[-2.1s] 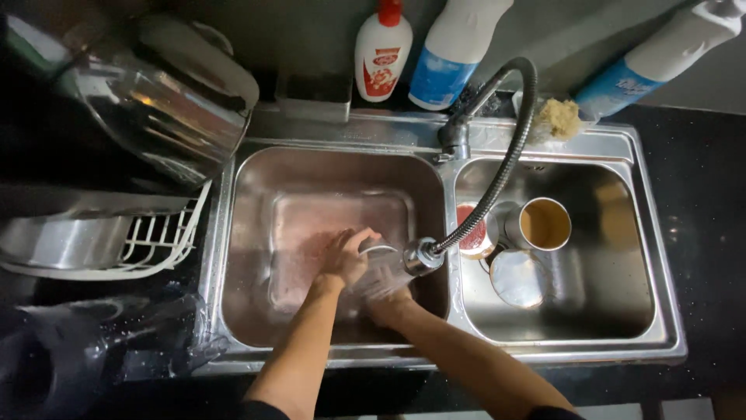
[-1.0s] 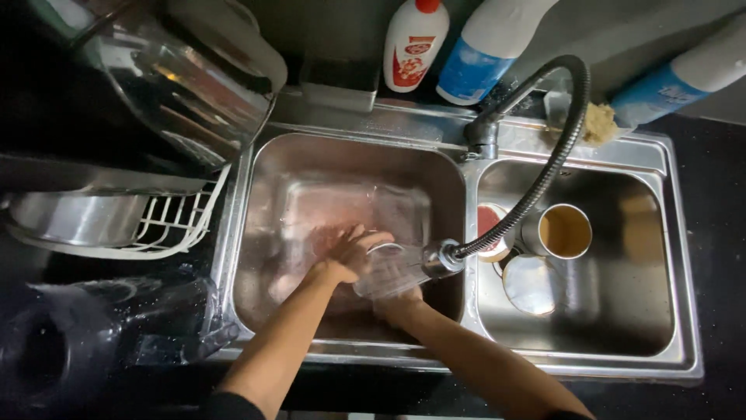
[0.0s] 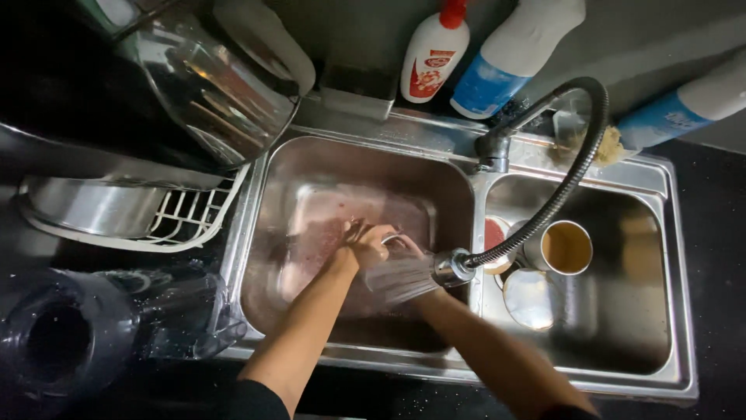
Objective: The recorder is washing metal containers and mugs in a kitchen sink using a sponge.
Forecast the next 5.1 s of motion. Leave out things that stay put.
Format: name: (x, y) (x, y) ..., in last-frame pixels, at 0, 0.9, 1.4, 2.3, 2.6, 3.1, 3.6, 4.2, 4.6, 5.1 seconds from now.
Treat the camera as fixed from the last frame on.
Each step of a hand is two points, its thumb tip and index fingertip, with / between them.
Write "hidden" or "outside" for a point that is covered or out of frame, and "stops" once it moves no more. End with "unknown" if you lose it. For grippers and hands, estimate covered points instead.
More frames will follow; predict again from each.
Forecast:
round stainless steel container: (395, 259) (391, 259) (391, 265) (385, 244) (390, 253) (395, 271) (396, 269) (381, 263) (365, 264) (382, 262)
brownish mesh scrubbing sponge: hidden (392, 308) (381, 301) (359, 288) (366, 294) (375, 302) hidden hidden hidden hidden
left hand: (383, 249)/(394, 238) (387, 252)/(397, 234) (401, 260)/(399, 238) (369, 247)/(395, 229) (404, 247)/(408, 213) (389, 258)/(400, 248) (378, 255)/(397, 240) (388, 244)/(394, 234) (366, 249)/(375, 232) (374, 244)/(387, 230)
right hand: (368, 309)/(364, 287) (386, 306)/(380, 282) (368, 306)/(363, 283) (369, 277)/(366, 249) (368, 280)/(365, 248) (361, 312)/(353, 304) (380, 294)/(371, 278) (372, 283)/(364, 268) (354, 291)/(345, 270) (350, 292)/(343, 272)

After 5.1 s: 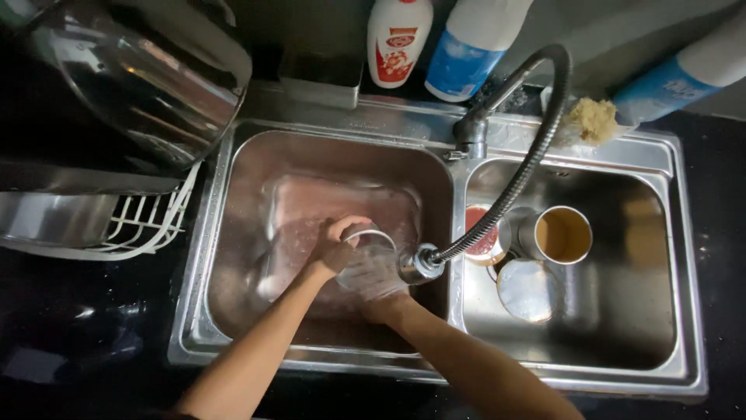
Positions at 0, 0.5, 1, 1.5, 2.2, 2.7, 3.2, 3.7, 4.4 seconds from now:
round stainless steel container: (366, 255) (367, 240) (385, 231) (380, 241) (375, 237) (374, 256) (367, 252) (355, 255) (356, 242)
brownish mesh scrubbing sponge: hidden hidden hidden hidden hidden hidden (351, 316) (374, 287) hidden
left hand: (357, 238)/(370, 222) (353, 230)/(362, 208) (365, 231)/(364, 213) (370, 232)/(364, 224) (352, 232)/(341, 218) (361, 237)/(357, 240) (367, 246)/(357, 239) (367, 244)/(362, 234) (353, 228)/(345, 221)
right hand: (341, 287)/(333, 267) (342, 286)/(331, 260) (337, 270)/(347, 233) (344, 290)/(336, 269) (329, 282)/(333, 277) (336, 306)/(335, 281) (346, 313)/(341, 277) (362, 296)/(352, 278) (363, 304)/(352, 277)

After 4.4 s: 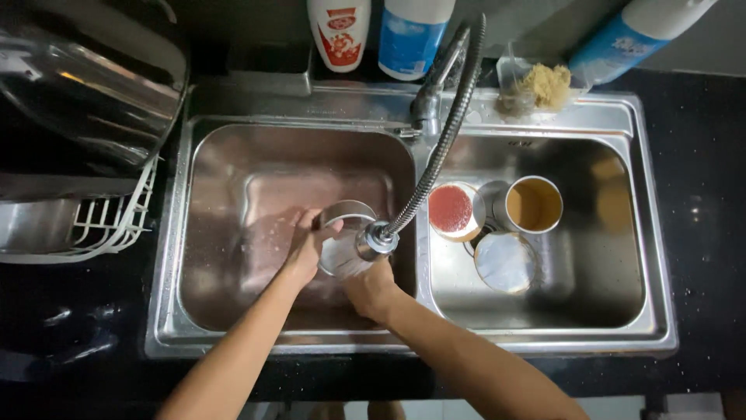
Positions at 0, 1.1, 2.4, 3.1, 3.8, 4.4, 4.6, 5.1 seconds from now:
round stainless steel container: (346, 236) (351, 229) (347, 233) (335, 251) (304, 282) (304, 240) (279, 226) (232, 222)
brownish mesh scrubbing sponge: hidden hidden (390, 298) (372, 294) (352, 288) stops
left hand: (341, 222)/(334, 215) (338, 231)/(327, 205) (337, 256)/(353, 255) (311, 249)/(305, 249) (301, 249)/(297, 256) (286, 231)/(282, 210) (274, 225)/(259, 196) (230, 229)/(203, 180)
right hand: (358, 296)/(347, 270) (320, 297)/(326, 275) (390, 310)/(395, 280) (319, 256)/(319, 242) (356, 275)/(338, 255) (281, 298)/(271, 249) (324, 309)/(293, 254) (319, 249)/(325, 252)

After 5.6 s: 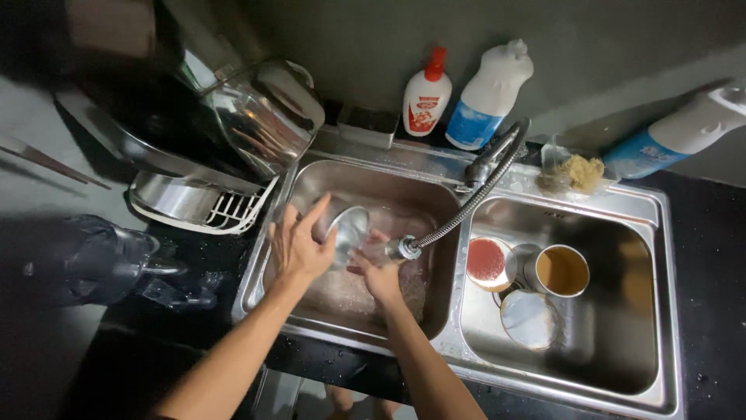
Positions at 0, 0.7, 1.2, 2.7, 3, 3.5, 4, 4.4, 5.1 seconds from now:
round stainless steel container: (343, 233) (353, 246) (362, 248) (372, 235) (365, 235) (365, 239) (330, 238) (289, 234) (143, 267)
left hand: (335, 231)/(326, 195) (355, 249)/(345, 225) (347, 233)/(341, 222) (354, 252)/(333, 221) (355, 253)/(337, 229) (344, 252)/(336, 223) (334, 266)/(308, 230) (289, 268)/(280, 244) (201, 290)/(105, 273)
right hand: (356, 252)/(364, 238) (350, 257)/(357, 252) (369, 269)/(372, 263) (385, 256)/(403, 237) (379, 262)/(401, 237) (385, 256)/(393, 239) (367, 279)/(364, 268) (334, 250)/(343, 241) (166, 269)/(181, 220)

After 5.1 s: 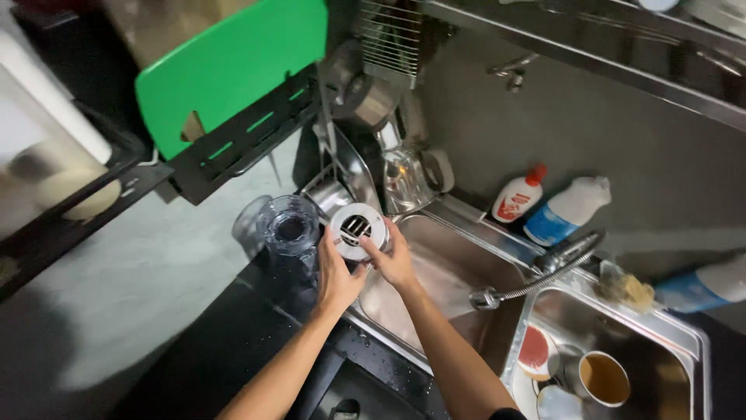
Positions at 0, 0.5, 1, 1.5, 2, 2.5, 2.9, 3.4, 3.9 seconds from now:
round stainless steel container: (358, 231) (406, 218) (405, 201) (322, 202) (307, 167) (308, 179) (305, 188) stops
round red lid: (534, 346) (534, 346) (534, 346) (534, 346) (534, 346) (534, 346) (534, 346) (539, 337) (517, 354)
left hand: (364, 265)/(327, 226) (371, 265)/(339, 220) (360, 267)/(342, 239) (331, 275)/(287, 250) (329, 287)/(318, 263) (336, 269)/(325, 249) (379, 277)/(377, 267) (465, 312)/(465, 294) (449, 317)/(449, 315)
right hand: (361, 240)/(376, 217) (417, 225)/(423, 222) (405, 214)/(440, 205) (315, 224)/(355, 195) (312, 150)/(350, 190) (318, 177)/(342, 192) (415, 265)/(415, 264) (544, 349)/(557, 353) (514, 356)/(528, 369)

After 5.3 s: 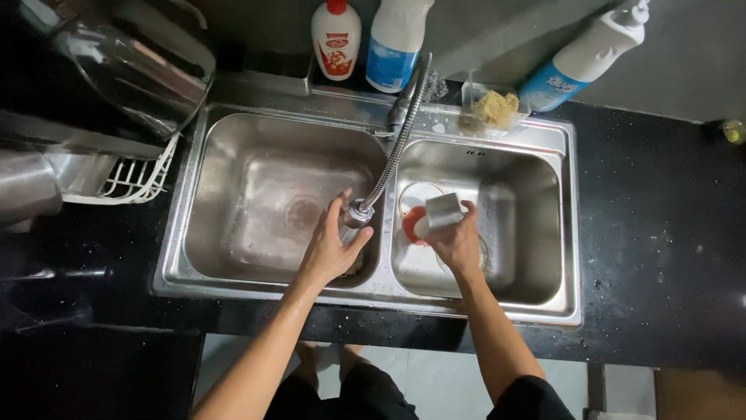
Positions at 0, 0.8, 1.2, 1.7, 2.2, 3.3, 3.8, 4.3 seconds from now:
steel cup with yellow-brown interior: (443, 211) (360, 210) (302, 226) (270, 220) (254, 223) (273, 208) stops
brownish mesh scrubbing sponge: (353, 261) (353, 261) (347, 260) (340, 259) (348, 263) (323, 223) (313, 226) (314, 225)
left hand: (369, 229)/(346, 191) (314, 222)/(308, 192) (274, 218)/(279, 220) (267, 212)/(245, 191) (261, 214)/(242, 193) (267, 213)/(262, 185) (260, 218)/(269, 198) (266, 208)/(270, 189)
right hand: (423, 236)/(461, 200) (345, 228)/(394, 196) (327, 223)/(335, 219) (307, 224)/(307, 212) (313, 250)/(322, 251) (276, 242)/(280, 223) (280, 234)/(280, 227) (268, 242)/(267, 233)

